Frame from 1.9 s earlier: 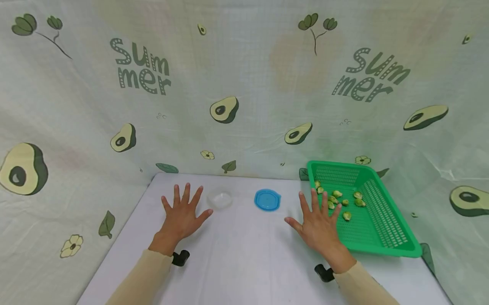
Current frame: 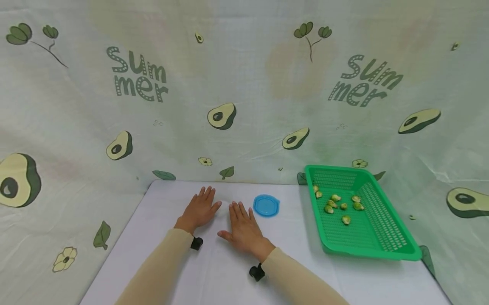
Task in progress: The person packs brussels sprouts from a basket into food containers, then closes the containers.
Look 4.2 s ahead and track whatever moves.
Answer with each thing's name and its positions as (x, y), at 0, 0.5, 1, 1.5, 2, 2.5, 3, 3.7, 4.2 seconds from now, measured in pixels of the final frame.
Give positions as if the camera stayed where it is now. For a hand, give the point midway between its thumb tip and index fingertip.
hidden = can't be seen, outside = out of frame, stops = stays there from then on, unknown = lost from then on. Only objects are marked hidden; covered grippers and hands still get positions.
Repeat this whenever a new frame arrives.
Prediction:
small clear plastic container: (223, 206) (226, 211) (233, 221) (243, 236) (247, 239) stops
left hand: (215, 198) (219, 206) (223, 223) (234, 240) (233, 241) (233, 232) stops
right hand: (224, 222) (231, 222) (242, 225) (254, 241) (258, 245) stops

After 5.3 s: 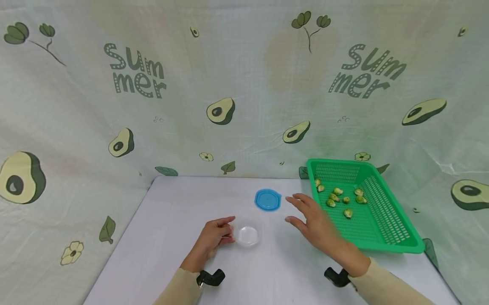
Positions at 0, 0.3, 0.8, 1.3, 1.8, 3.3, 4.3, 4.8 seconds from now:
brussels sprout: (348, 213) (348, 213) (348, 213) (348, 213) (348, 213) (345, 212) (344, 196) (344, 192)
right hand: (289, 211) (315, 195) (338, 183) (348, 191) (350, 199) (349, 214) (348, 198) (348, 193)

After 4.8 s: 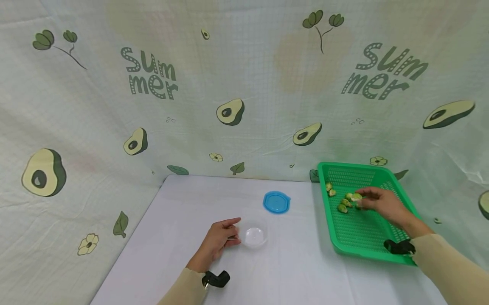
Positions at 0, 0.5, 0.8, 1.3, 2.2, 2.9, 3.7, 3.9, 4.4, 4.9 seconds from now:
brussels sprout: (356, 197) (353, 192) (346, 189) (325, 189) (277, 209) (253, 218) (252, 220) (251, 223) (249, 225) (250, 227)
right hand: (361, 199) (357, 191) (352, 190) (332, 192) (279, 213) (255, 220) (253, 223) (252, 225) stops

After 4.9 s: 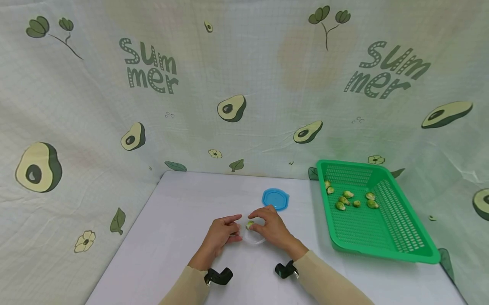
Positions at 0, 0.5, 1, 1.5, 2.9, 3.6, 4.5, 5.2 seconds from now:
brussels sprout: (250, 225) (257, 233) stops
brussels sprout: (340, 206) (340, 206) (340, 206) (340, 206) (340, 206) (340, 206) (346, 215) (347, 208)
right hand: (250, 225) (251, 224) (255, 215) (268, 204) (341, 181) (344, 199) (348, 214) (347, 209)

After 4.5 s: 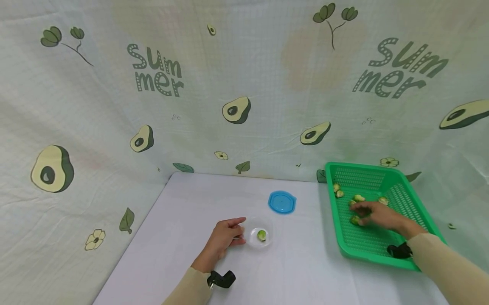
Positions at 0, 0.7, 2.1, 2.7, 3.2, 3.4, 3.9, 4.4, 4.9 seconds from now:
brussels sprout: (355, 220) (356, 213) (350, 192) (338, 193) (323, 195) (317, 196) (300, 201) (280, 210) (268, 216)
right hand: (358, 219) (357, 214) (355, 193) (344, 194) (330, 196) (323, 198) (305, 205) (283, 214) (270, 219)

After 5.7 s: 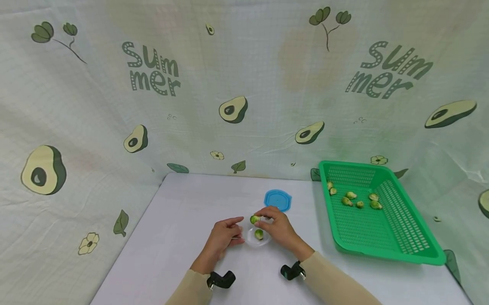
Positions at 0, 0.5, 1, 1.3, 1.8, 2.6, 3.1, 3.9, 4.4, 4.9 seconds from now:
brussels sprout: (254, 219) (254, 221) (253, 222) (253, 222) (250, 230) (250, 239) stops
right hand: (255, 223) (254, 224) (254, 224) (253, 224) (254, 224) (256, 221) (258, 218) (279, 201) (304, 193) (333, 183)

